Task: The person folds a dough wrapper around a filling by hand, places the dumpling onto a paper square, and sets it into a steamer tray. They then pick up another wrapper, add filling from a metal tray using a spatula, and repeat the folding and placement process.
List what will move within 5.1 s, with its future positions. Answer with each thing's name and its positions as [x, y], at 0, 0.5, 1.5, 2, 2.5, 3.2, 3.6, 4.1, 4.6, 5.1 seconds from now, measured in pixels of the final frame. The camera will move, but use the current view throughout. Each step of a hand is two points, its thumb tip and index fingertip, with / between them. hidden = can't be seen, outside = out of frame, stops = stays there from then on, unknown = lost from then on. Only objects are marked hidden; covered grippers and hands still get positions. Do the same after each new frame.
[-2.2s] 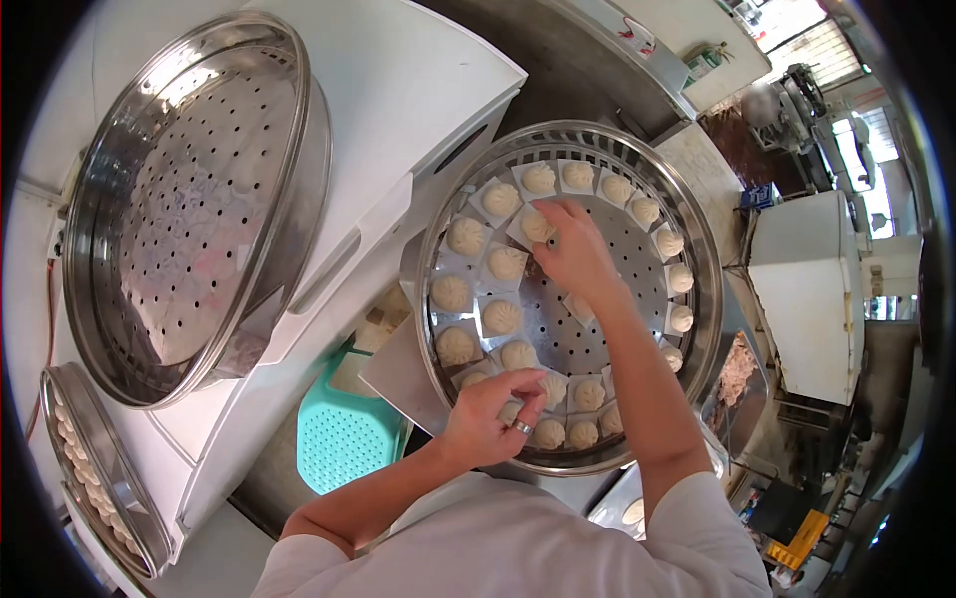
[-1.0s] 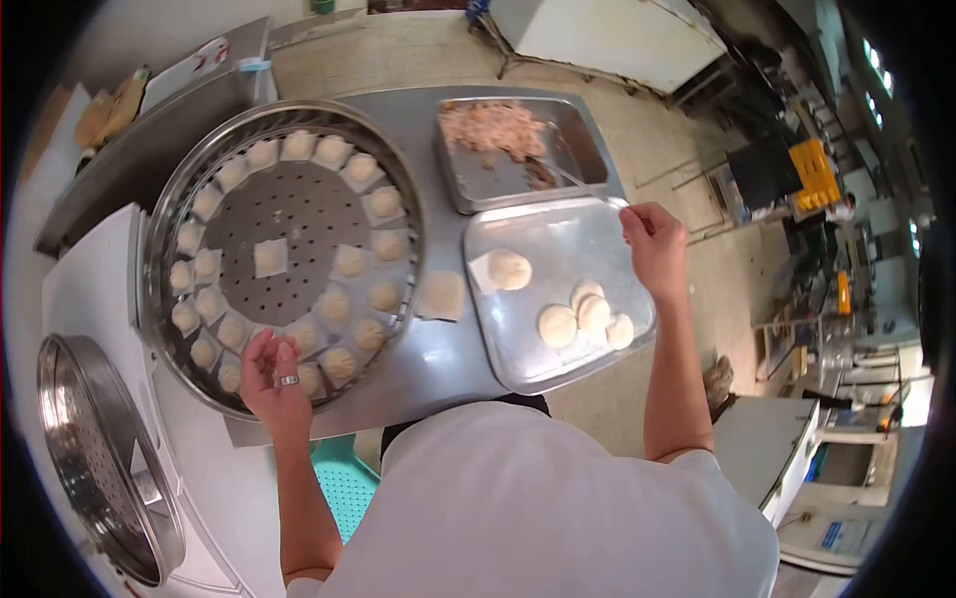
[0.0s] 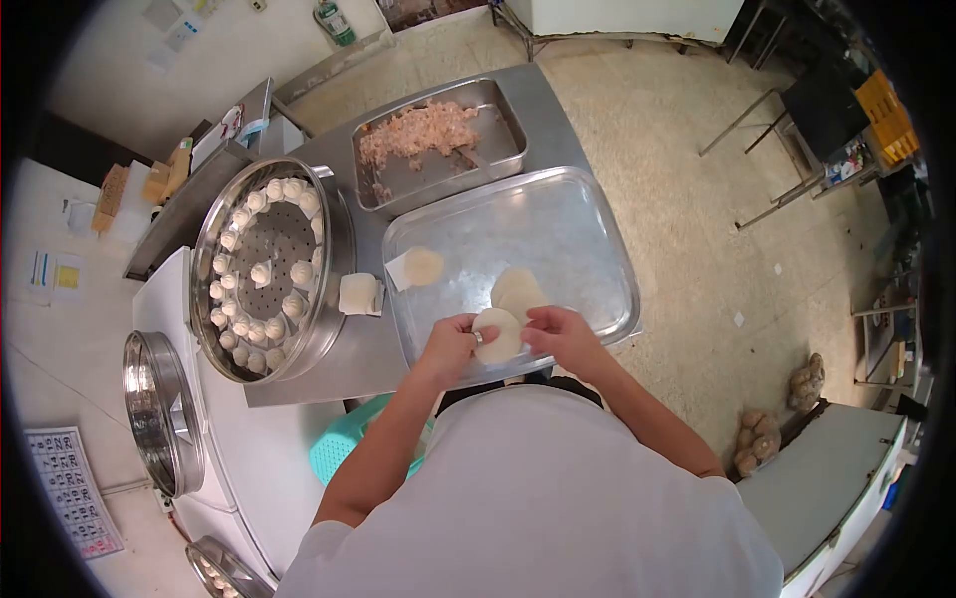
round dough wrapper / dumpling: [496, 335] [454, 350] [422, 317] [411, 306] [418, 311] [404, 298] [398, 289] [391, 281] [384, 268] [366, 251]
metal filling spatula: [472, 160] [472, 160] [472, 160] [472, 160] [459, 135] [423, 141] [426, 140] [421, 165] [417, 188] [404, 187]
left hand: [494, 328]/[495, 323] [457, 339]/[458, 331] [411, 297]/[431, 296] [393, 294]/[415, 290] [412, 309]/[423, 300] [398, 289]/[415, 281] [392, 281]/[410, 273] [385, 274]/[405, 268] [375, 262]/[398, 258] [352, 249]/[375, 238]
right hand: [523, 328]/[525, 327] [459, 329]/[465, 335] [437, 322]/[443, 311] [469, 193]/[475, 181] [475, 137]/[478, 135] [447, 142]/[435, 138] [443, 146]/[440, 144] [434, 159]/[420, 159] [435, 175]/[429, 178] [422, 173]/[413, 175]

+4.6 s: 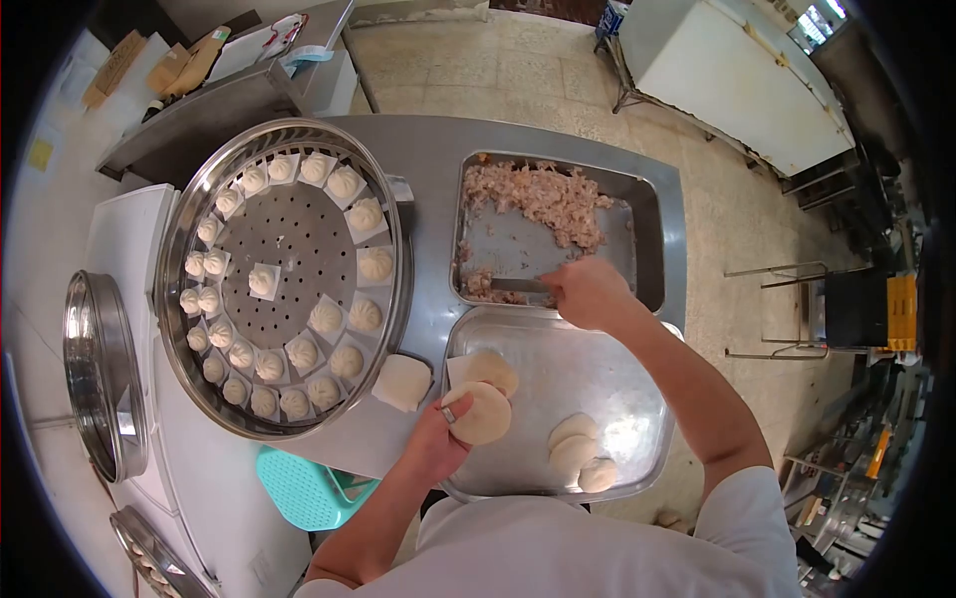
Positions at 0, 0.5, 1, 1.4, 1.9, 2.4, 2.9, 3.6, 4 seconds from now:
round dough wrapper / dumpling: [478, 413] [461, 382] [476, 314] [475, 326] [449, 354] [437, 350] [456, 326] [462, 352] [457, 352]
metal filling spatula: [524, 286] [516, 286] [523, 319] [543, 294] [506, 259] [511, 282] [506, 319] [531, 373] [560, 296]
left hand: [465, 394]/[486, 385] [434, 360]/[467, 352] [439, 293]/[469, 279] [460, 311]/[468, 294] [457, 353]/[452, 327] [448, 353]/[441, 324] [414, 304]/[451, 296] [416, 323]/[459, 320] [459, 342]/[458, 321]
right hand: [562, 294]/[547, 285] [556, 294]/[539, 282] [584, 361]/[561, 333] [597, 343]/[581, 315] [548, 273]/[527, 263] [548, 280]/[535, 273] [568, 344]/[541, 319] [590, 396]/[559, 378] [615, 329]/[598, 310]

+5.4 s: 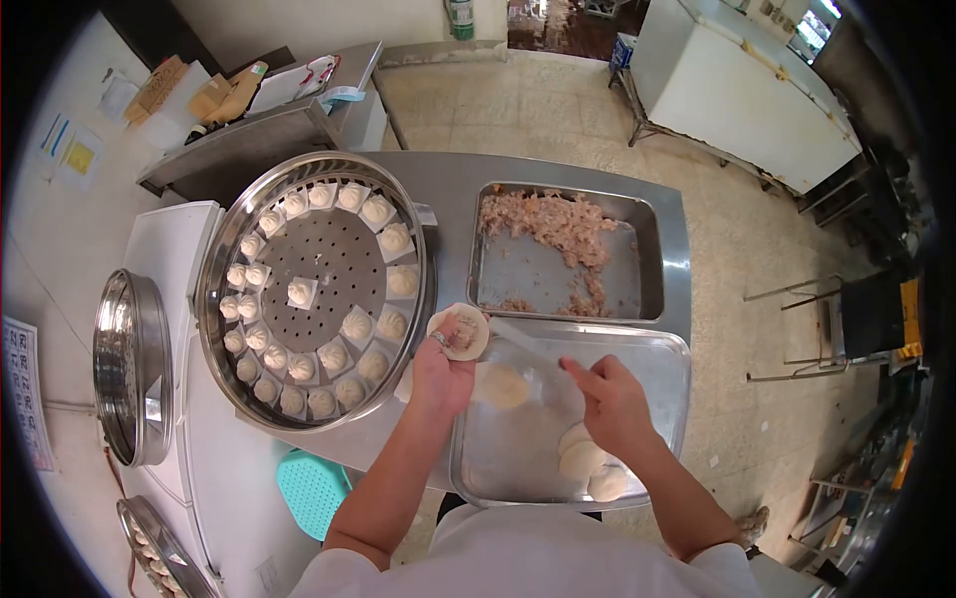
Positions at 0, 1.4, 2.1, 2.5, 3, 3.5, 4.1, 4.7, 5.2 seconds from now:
round dough wrapper / dumpling: [459, 332] [517, 492] [585, 539] [550, 543] [506, 532] [515, 537] [527, 535] [538, 542] [542, 534]
metal filling spatula: [529, 345] [612, 310] stops
left hand: [443, 317]/[457, 306] [527, 506]/[528, 476] [591, 540]/[596, 525] [557, 545]/[560, 524] [507, 538]/[518, 518] [516, 542]/[529, 520] [535, 540]/[547, 523] [553, 555]/[561, 539] [551, 536]/[560, 522]
right hand: [588, 392]/[566, 361] [538, 509]/[530, 515] [607, 543]/[599, 548] [580, 547]/[579, 542] [535, 538]/[532, 536] [540, 545]/[534, 532] [559, 535]/[556, 533] [565, 541]/[559, 534] [570, 539]/[568, 531]

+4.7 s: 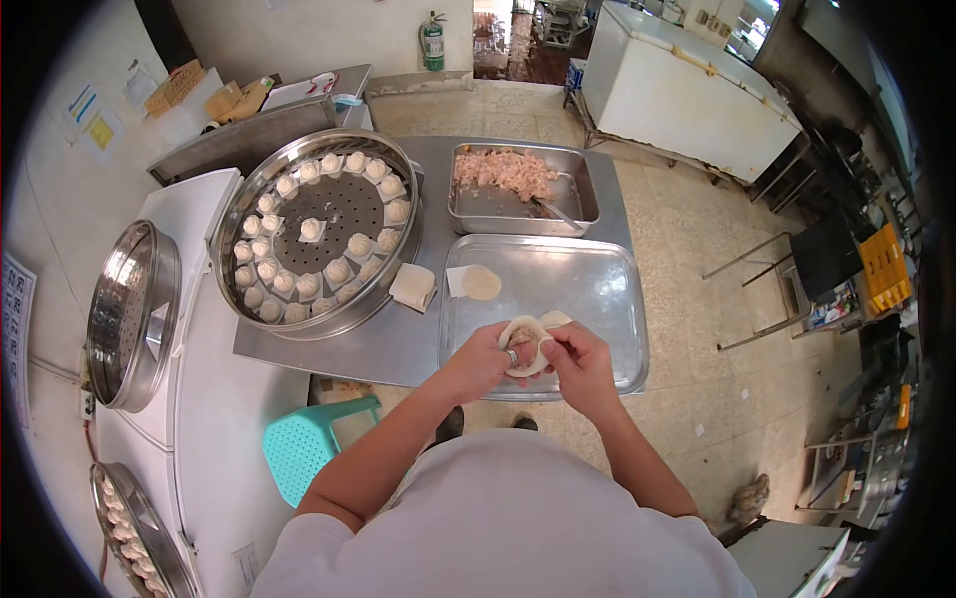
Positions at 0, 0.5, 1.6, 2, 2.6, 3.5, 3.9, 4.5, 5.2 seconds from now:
round dough wrapper / dumpling: [523, 345] [524, 336] [513, 345] [519, 350] [517, 347] [501, 330] [508, 335] [505, 334] [498, 329]
left hand: [538, 345]/[543, 345] [532, 329]/[539, 330] [526, 341]/[529, 345] [525, 357]/[533, 357] [521, 350]/[527, 351] [482, 294]/[506, 315] [493, 305]/[510, 322] [489, 299]/[508, 331] [473, 297]/[505, 319]
right hand: [547, 342]/[541, 340] [550, 335]/[547, 331] [540, 344]/[539, 345] [542, 351]/[543, 349] [536, 348]/[539, 348] [515, 340]/[516, 339] [518, 343]/[521, 341] [517, 344]/[518, 340] [513, 337]/[514, 334]

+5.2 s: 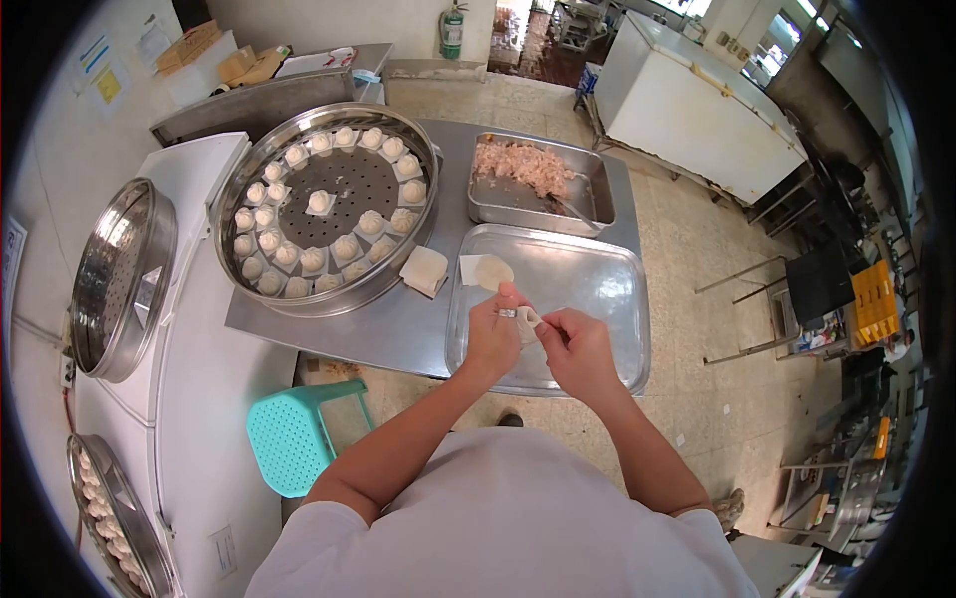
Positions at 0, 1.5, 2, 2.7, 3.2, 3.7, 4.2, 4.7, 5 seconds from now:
round dough wrapper / dumpling: [526, 320] [536, 308] [526, 306] [526, 315] [536, 330] [547, 329] stops
left hand: [505, 285]/[530, 310] [515, 242]/[543, 294] [495, 228]/[542, 296] [494, 236]/[539, 308] [512, 256]/[549, 323] [514, 263]/[557, 323] [516, 264]/[558, 323] [511, 263]/[564, 322] [528, 269]/[560, 327]
right hand: [541, 329]/[541, 326] [559, 306]/[558, 301] [551, 306]/[554, 302] [557, 317]/[547, 307] [564, 333]/[554, 330] [573, 327]/[564, 319] [574, 317]/[566, 312] [568, 320]/[569, 317] [572, 329]/[572, 324]

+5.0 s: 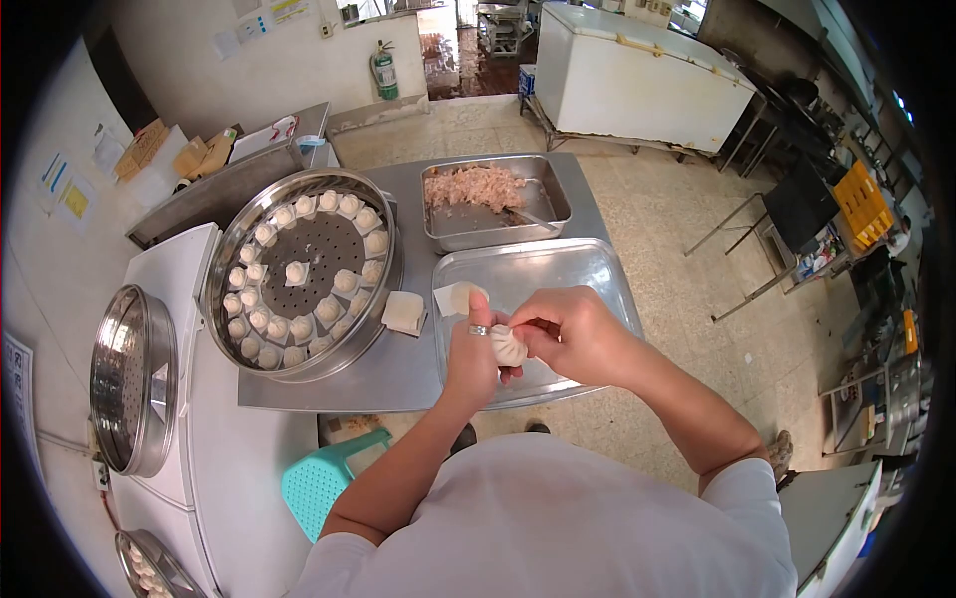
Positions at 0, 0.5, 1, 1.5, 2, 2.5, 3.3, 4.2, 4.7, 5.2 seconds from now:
round dough wrapper / dumpling: [508, 345] [502, 347] [509, 348] [511, 348] [504, 352] [552, 358] [591, 371] [533, 273] [554, 292] [594, 313]
left hand: [468, 292]/[521, 335] [452, 288]/[514, 334] [459, 293]/[523, 334] [463, 296]/[529, 334] [452, 295]/[516, 330] [499, 299]/[569, 329] [535, 317]/[595, 327] [507, 272]/[533, 285] [453, 274]/[448, 272] [463, 287]/[450, 274]
right hand: [524, 335]/[521, 330] [524, 342]/[510, 335] [530, 340]/[524, 335] [527, 333]/[509, 320] [538, 346]/[518, 325] [562, 379]/[563, 335] [607, 382]/[603, 348] [534, 256]/[523, 259] [556, 278]/[543, 279] [598, 302]/[583, 303]

